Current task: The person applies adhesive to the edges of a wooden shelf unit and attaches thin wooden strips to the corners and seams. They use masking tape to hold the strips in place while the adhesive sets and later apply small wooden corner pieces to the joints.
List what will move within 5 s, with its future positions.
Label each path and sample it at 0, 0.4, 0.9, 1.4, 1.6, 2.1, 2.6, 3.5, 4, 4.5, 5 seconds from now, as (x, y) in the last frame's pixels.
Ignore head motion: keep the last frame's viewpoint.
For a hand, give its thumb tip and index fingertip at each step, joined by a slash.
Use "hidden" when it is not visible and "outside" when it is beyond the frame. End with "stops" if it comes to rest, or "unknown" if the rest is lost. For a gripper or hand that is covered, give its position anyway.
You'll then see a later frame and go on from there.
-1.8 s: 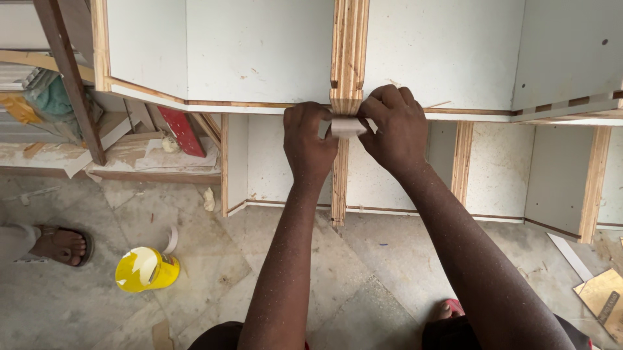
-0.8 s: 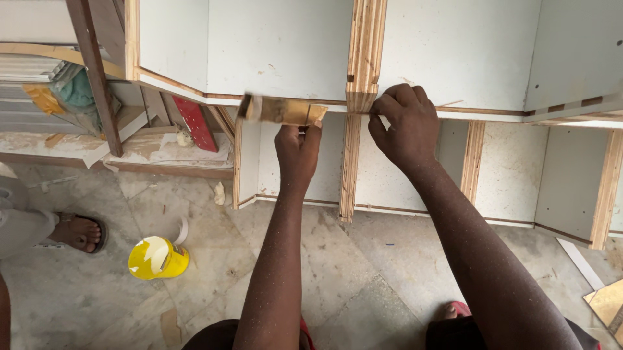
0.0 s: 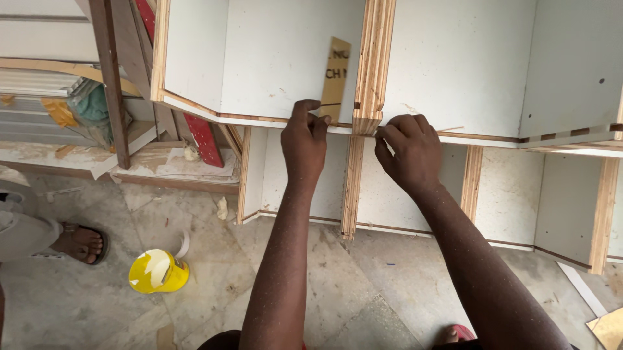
gold printed laminate offcut: (335, 80) (343, 89) (350, 89) stops
long thin wooden strip: (437, 130) (439, 133) (430, 131) (481, 151) (489, 151) (498, 149) (479, 152) stops
left hand: (324, 118)/(316, 106) (330, 121)/(324, 110) (345, 147)/(343, 152) (391, 176)/(392, 152) (405, 167)/(400, 149) (407, 154)/(403, 151) (380, 128)/(391, 140) (372, 130)/(388, 130) (398, 146)/(407, 130) (411, 148)/(409, 142) (410, 145)/(407, 142)
right hand: (381, 138)/(384, 137) (384, 139)/(386, 138) (381, 141)/(387, 148) (402, 155)/(418, 162) (413, 154)/(433, 166) (417, 150)/(436, 154) (411, 151)/(429, 153) (419, 148)/(433, 149) (427, 143)/(434, 140) (423, 144)/(432, 144) (421, 141)/(430, 141)

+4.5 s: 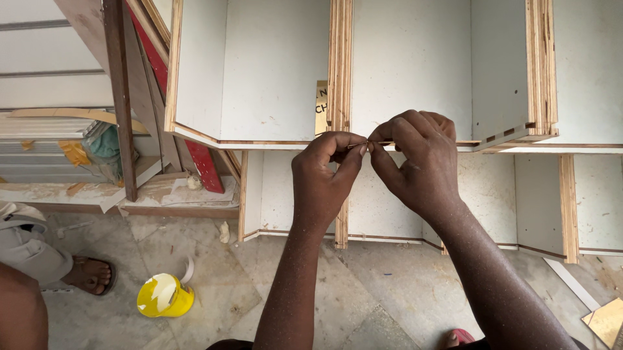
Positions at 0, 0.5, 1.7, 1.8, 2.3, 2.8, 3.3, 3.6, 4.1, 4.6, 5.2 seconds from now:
long thin wooden strip: (414, 144) (413, 143) (413, 142) (414, 142) hidden hidden hidden (320, 303) stops
tiny wooden sliver: hidden hidden hidden hidden hidden hidden hidden (219, 283) (201, 271) (193, 272) (210, 243)
left hand: (364, 146)/(362, 142) (364, 145)/(362, 142) (364, 141)/(364, 137) (361, 140)/(364, 133) (312, 105)/(303, 110) (189, 221)/(187, 214) (172, 278)/(165, 268) (220, 287)/(207, 277) (193, 348)/(174, 341) outside (198, 324)/(195, 319)
right hand: (376, 143)/(382, 143) (375, 142)/(380, 141) (376, 137)/(380, 138) (376, 135)/(380, 137) (323, 212)/(330, 200) (318, 270)/(319, 267) (294, 269)/(292, 266) (226, 278)/(223, 277) (204, 274)/(201, 273) (203, 267)/(203, 266) (216, 238)/(216, 241)

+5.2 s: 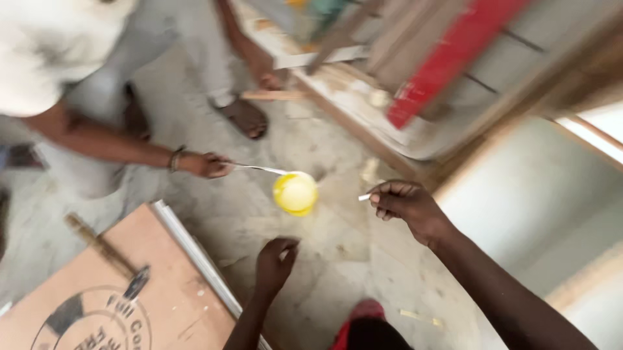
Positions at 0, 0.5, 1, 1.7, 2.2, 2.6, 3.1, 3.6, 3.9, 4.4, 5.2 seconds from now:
tiny wooden sliver: (366, 197) outside outside outside outside outside outside outside outside outside outside
left hand: (297, 248)/(296, 240) outside outside outside outside outside outside outside outside outside outside
right hand: (377, 198)/(372, 199) outside outside outside outside outside outside outside outside outside outside

